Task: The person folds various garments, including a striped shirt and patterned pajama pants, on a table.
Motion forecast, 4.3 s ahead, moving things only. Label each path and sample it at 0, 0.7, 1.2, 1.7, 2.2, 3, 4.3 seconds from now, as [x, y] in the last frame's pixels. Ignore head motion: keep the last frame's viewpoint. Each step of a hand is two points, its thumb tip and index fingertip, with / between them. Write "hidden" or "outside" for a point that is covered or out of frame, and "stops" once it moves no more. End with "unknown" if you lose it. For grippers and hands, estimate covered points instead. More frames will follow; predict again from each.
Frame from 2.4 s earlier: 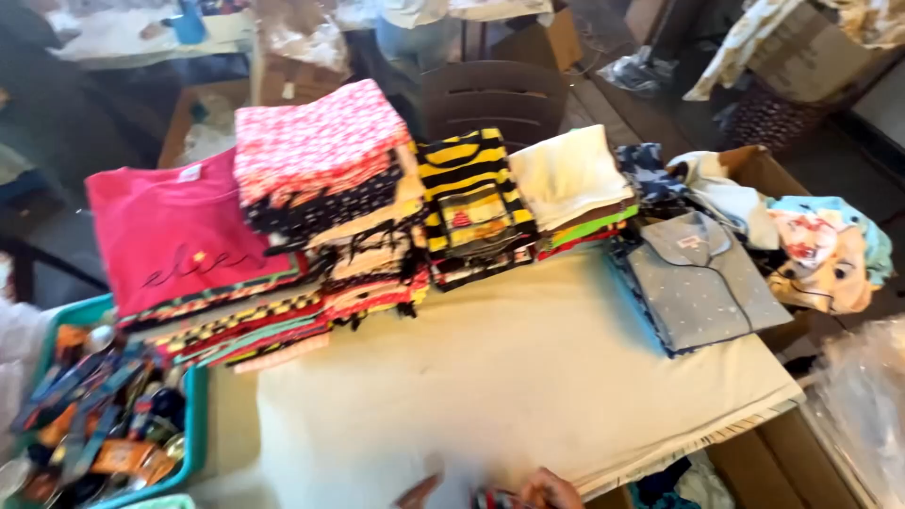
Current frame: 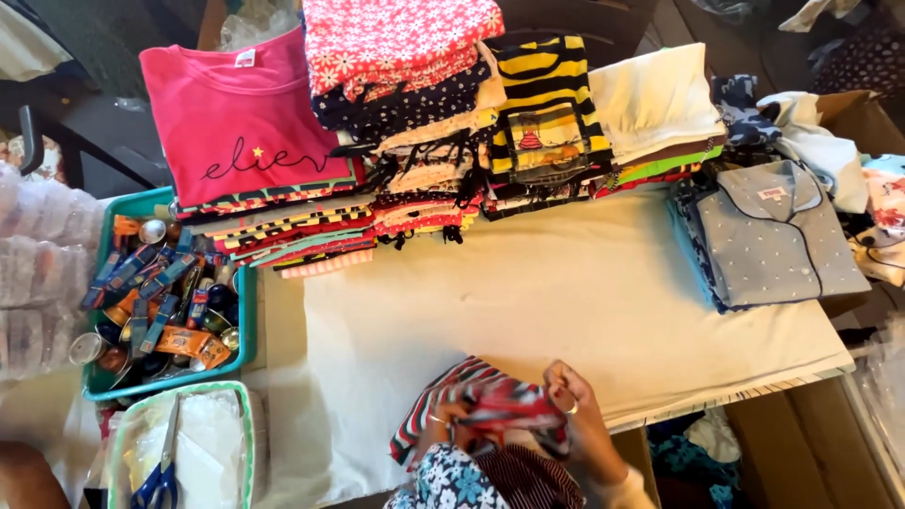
red, white and green striped shirt: [481, 407] [418, 431] [473, 331] [460, 334] [455, 340] [450, 354] [454, 345]
right hand: [552, 397]/[553, 393] [540, 440]/[531, 437] [590, 383]/[586, 385] [586, 379]/[591, 380] [590, 392]/[592, 390] [502, 355]/[502, 330] [543, 279]/[557, 256]

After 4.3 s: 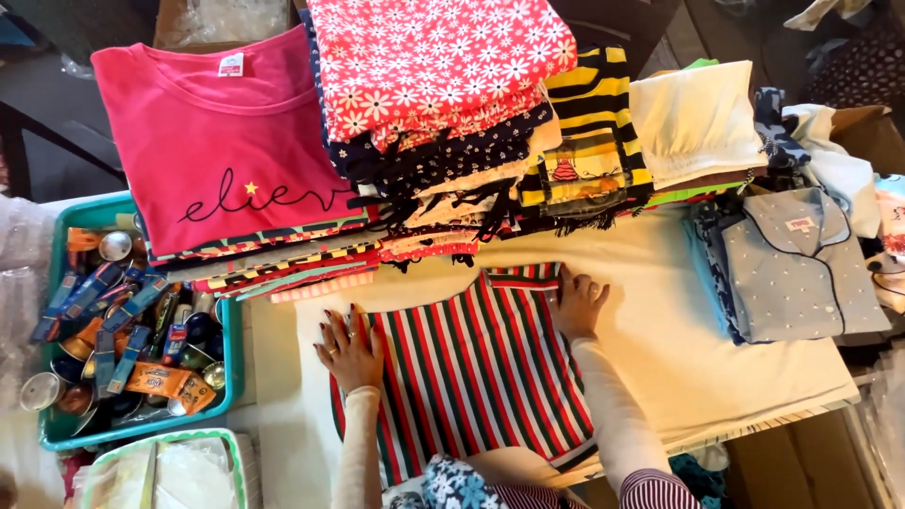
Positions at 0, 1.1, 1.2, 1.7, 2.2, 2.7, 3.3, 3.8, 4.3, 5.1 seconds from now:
red, white and green striped shirt: [460, 375] [469, 394] [469, 394] [473, 389] [476, 365] [463, 363] [463, 363] [470, 364] [468, 360] [466, 344]
left hand: [372, 328]/[350, 308] [348, 378]/[346, 369] [343, 375]/[337, 363] [346, 349]/[338, 345] [358, 318]/[349, 310] [402, 334]/[375, 308] [378, 395]/[348, 375] [380, 430]/[350, 425] [364, 430]/[354, 433] [369, 410]/[368, 402]
right hand: [548, 291]/[564, 266] [574, 336]/[558, 328] [574, 327]/[562, 319] [572, 289]/[574, 282] [570, 285]/[579, 269] [540, 297]/[560, 268] [558, 380]/[581, 350] [586, 406]/[600, 397] [599, 407]/[595, 405] [607, 350]/[598, 350]

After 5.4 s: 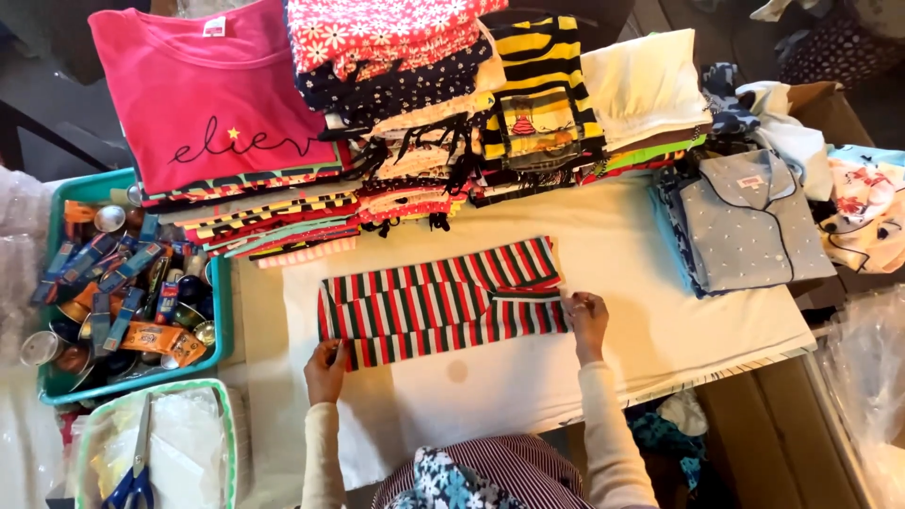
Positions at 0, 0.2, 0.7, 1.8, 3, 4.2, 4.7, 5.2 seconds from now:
left hand: [343, 343]/[339, 341] [346, 345]/[339, 346] [347, 351]/[342, 349] [419, 358]/[400, 329] [415, 357]/[400, 330] [343, 326]/[307, 327] [355, 344]/[328, 304] [347, 334]/[334, 306]
right hand: [578, 300]/[578, 294] [576, 307]/[578, 309] [566, 316]/[575, 320] [515, 315]/[527, 285] [496, 317]/[511, 282] [547, 344]/[567, 319] stops

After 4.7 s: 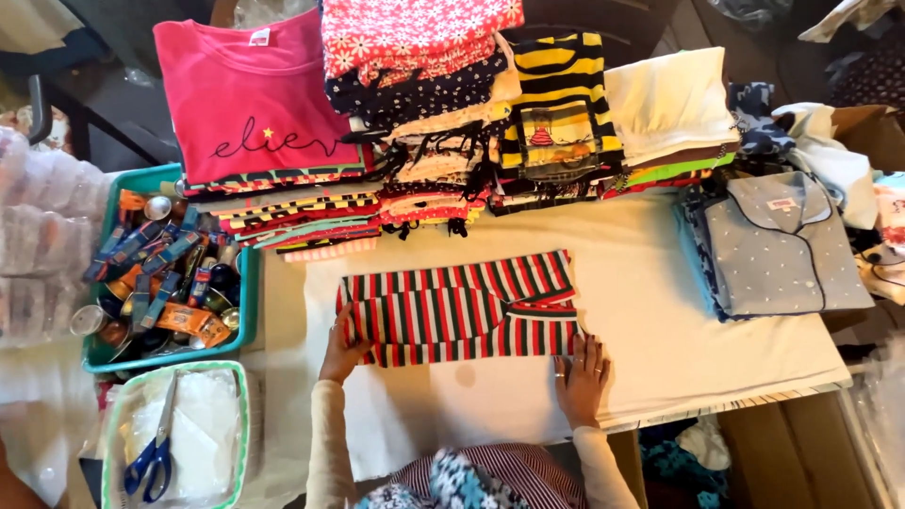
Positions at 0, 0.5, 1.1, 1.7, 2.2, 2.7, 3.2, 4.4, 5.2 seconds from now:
red, white and green striped shirt: [460, 310] [459, 307] [458, 312] [463, 318] [469, 319] [498, 310] [515, 312] [520, 310] [487, 345]
left hand: [370, 344]/[348, 304] [364, 334]/[354, 306] [357, 359]/[331, 351] [365, 372]/[334, 366] [370, 370]/[345, 363] [501, 354]/[490, 337] [573, 339]/[563, 322] [470, 345]/[468, 339] [436, 303]/[433, 296]
right hand: [558, 359]/[581, 335] [557, 359]/[579, 336] [553, 356]/[576, 333] [366, 303]/[365, 280] [385, 295]/[373, 288] [513, 272]/[505, 269] [555, 267]/[550, 257] [596, 305]/[576, 297] [541, 303]/[540, 302]

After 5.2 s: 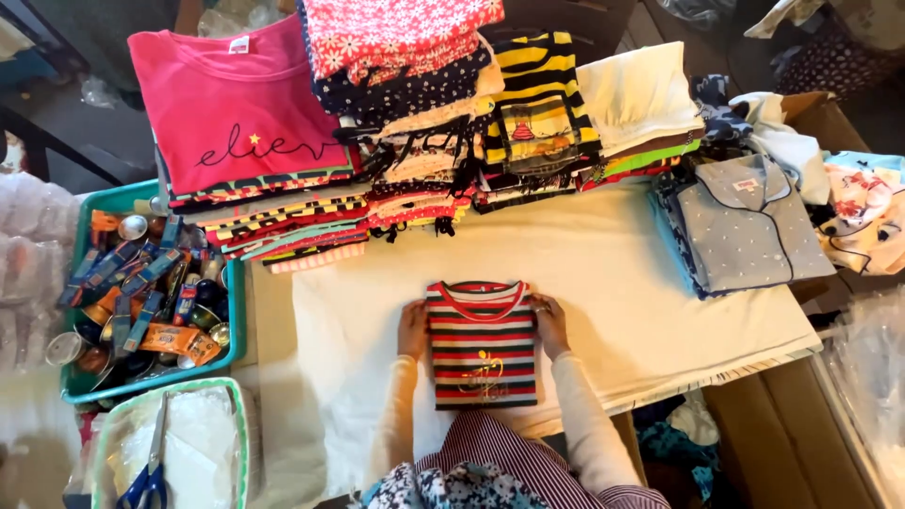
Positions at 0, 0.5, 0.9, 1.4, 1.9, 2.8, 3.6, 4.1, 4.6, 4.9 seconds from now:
red, white and green striped shirt: [482, 345] [477, 346] [476, 345] [479, 348] [478, 348] [477, 347] [592, 102] [523, 83] [527, 88] [538, 82]
left hand: [429, 308]/[426, 302] [447, 386]/[428, 350] [441, 350]/[420, 323] [435, 296]/[433, 290] [431, 297]/[418, 282] [454, 363]/[441, 324] [545, 179]/[535, 101] [518, 147]/[501, 106] [516, 237]/[506, 196] [471, 349]/[459, 313]
right hand: [532, 299]/[530, 298] [522, 368]/[530, 347] [518, 344]/[529, 324] [527, 338]/[526, 326] [525, 337]/[526, 327] [511, 338]/[516, 314] [633, 154]/[639, 102] [561, 126]/[565, 98] [569, 142]/[564, 112] [485, 119]/[489, 73]

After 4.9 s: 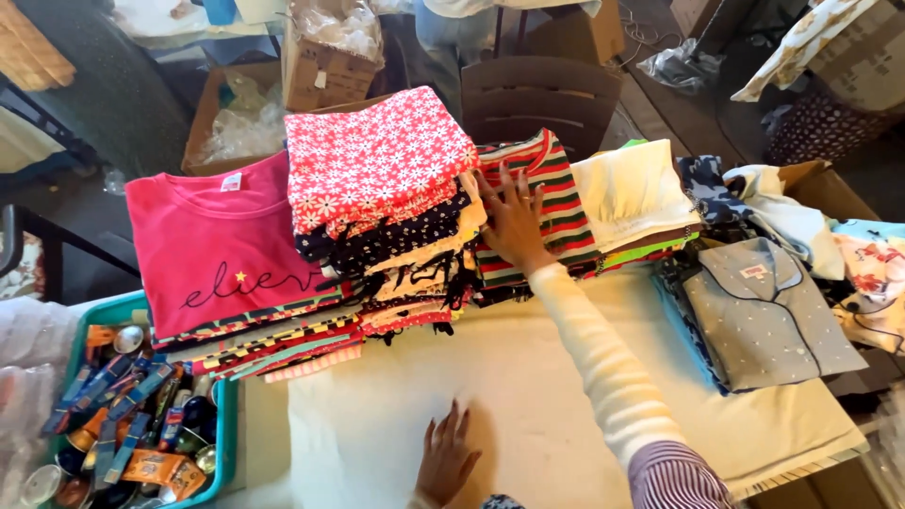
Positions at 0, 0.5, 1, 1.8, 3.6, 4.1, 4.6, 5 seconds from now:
blue and black striped garment: hidden hidden hidden hidden hidden hidden [797, 503] [553, 501]
left hand: [480, 452]/[466, 410] [455, 455]/[439, 429] [454, 456]/[438, 426] [446, 441]/[435, 412] unknown
right hand: [483, 215]/[484, 173] [490, 207]/[498, 166] [486, 245]/[482, 201] [573, 484]/[583, 452] [650, 503]/[654, 494] unknown

